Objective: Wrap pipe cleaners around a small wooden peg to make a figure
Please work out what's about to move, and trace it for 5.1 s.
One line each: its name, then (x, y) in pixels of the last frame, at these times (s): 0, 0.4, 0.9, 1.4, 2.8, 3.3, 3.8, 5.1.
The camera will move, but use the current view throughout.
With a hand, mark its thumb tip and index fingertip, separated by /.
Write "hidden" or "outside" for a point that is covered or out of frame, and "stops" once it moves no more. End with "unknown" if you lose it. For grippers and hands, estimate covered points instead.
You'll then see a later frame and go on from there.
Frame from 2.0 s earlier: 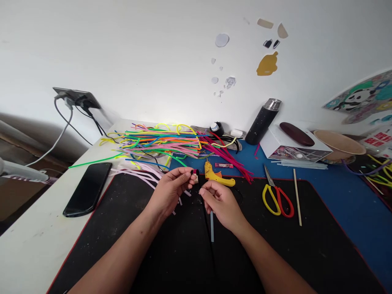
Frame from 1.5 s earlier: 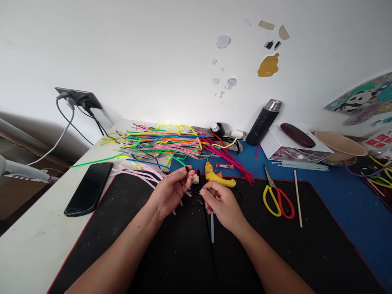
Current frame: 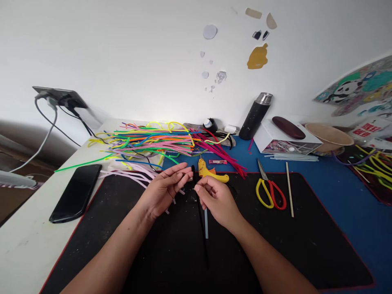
small black pipe cleaner coil: hidden hidden (178, 172) hidden (183, 170) (187, 171) (185, 171) (183, 172)
left hand: (182, 175)/(185, 164) (182, 181)/(184, 162) (183, 175)/(185, 164) (176, 167)/(186, 161) (184, 171)/(182, 169) stops

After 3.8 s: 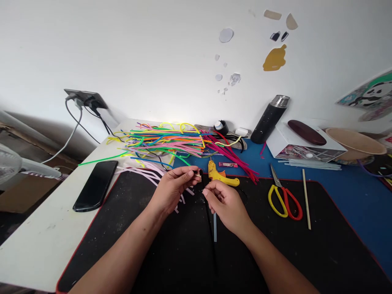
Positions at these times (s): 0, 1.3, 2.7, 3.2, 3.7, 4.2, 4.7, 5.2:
left hand: (196, 172)/(197, 169) (195, 172)/(194, 172) (197, 172)/(197, 174) (197, 173)/(196, 175) (198, 172)/(196, 175) (201, 176)/(200, 177) (199, 185)/(202, 190) (206, 183)/(202, 186)

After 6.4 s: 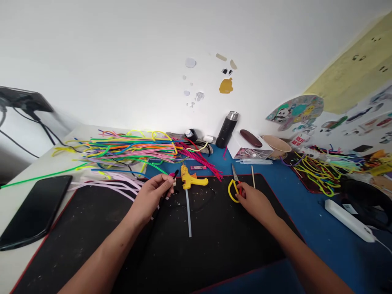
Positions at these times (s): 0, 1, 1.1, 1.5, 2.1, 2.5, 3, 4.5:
red and yellow scissors: (236, 186) (181, 192) (178, 190) (176, 186) (186, 178) (188, 178) (191, 178) (176, 198)
long black pipe cleaner: (154, 222) (158, 218) (157, 216) (153, 216) (162, 212) (163, 212) (162, 212) hidden
left hand: (176, 178)/(172, 187) (173, 177)/(171, 182) (172, 176)/(169, 182) (171, 174)/(169, 181) (173, 177)/(172, 182) (176, 180)/(177, 184) (176, 178)/(173, 186) (155, 171)/(154, 178)
right hand: (238, 195)/(237, 189) (181, 204)/(181, 190) (177, 203)/(178, 189) (166, 191)/(174, 181) (182, 179)/(182, 180) (197, 175)/(182, 188) (199, 172)/(179, 177) (166, 201)/(165, 194)

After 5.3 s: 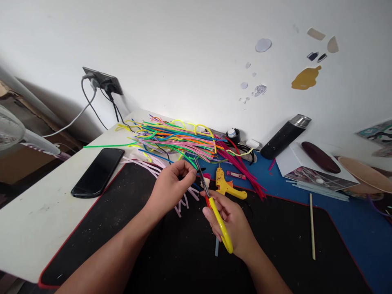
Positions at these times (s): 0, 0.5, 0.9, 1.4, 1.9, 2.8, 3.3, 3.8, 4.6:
red and yellow scissors: (213, 207) (212, 206) (225, 201) (273, 214) (281, 213) (282, 218) stops
long black pipe cleaner: hidden hidden hidden hidden (148, 167) (165, 167) stops
left hand: (198, 171)/(193, 177) (197, 172)/(193, 177) (205, 180)/(200, 187) (210, 184)/(205, 188) (191, 163)/(191, 166) (192, 178)/(196, 175) (195, 160)/(195, 160) (198, 162)/(198, 163) (230, 177)/(223, 174)
right hand: (199, 208)/(198, 195) (197, 207)/(197, 197) (213, 199)/(209, 189) (269, 211)/(269, 198) (282, 215)/(280, 207) (248, 206)/(243, 208) (251, 211)/(244, 213) (250, 210)/(243, 212) (240, 189)/(232, 194)

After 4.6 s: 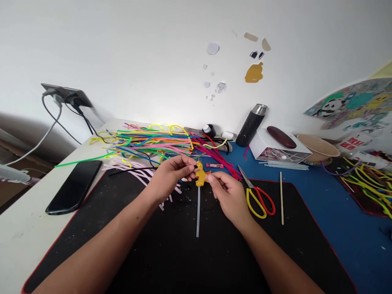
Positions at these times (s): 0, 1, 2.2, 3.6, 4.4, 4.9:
small black pipe cleaner coil: (196, 167) (195, 176) stops
left hand: (198, 166)/(195, 166) (197, 176)/(194, 172) (199, 174)/(192, 183) (196, 178)/(196, 180) (196, 179)/(196, 181) (200, 177)/(195, 182)
right hand: (210, 176)/(206, 181) (198, 179)/(194, 177) (198, 180)/(195, 179) stops

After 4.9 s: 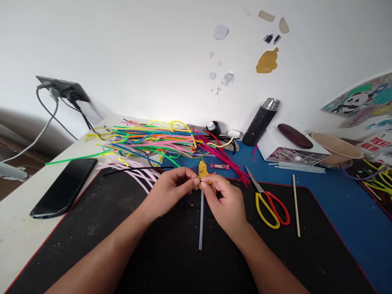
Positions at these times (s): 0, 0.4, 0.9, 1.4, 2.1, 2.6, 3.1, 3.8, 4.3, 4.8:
left hand: (204, 180)/(197, 185) (198, 174)/(192, 182) (199, 175)/(193, 185) (191, 183)/(193, 185) (190, 186)/(189, 190) (195, 173)/(191, 174) (198, 181)/(194, 175) (198, 184)/(200, 182) (197, 183)/(198, 181) (196, 173)/(197, 171)

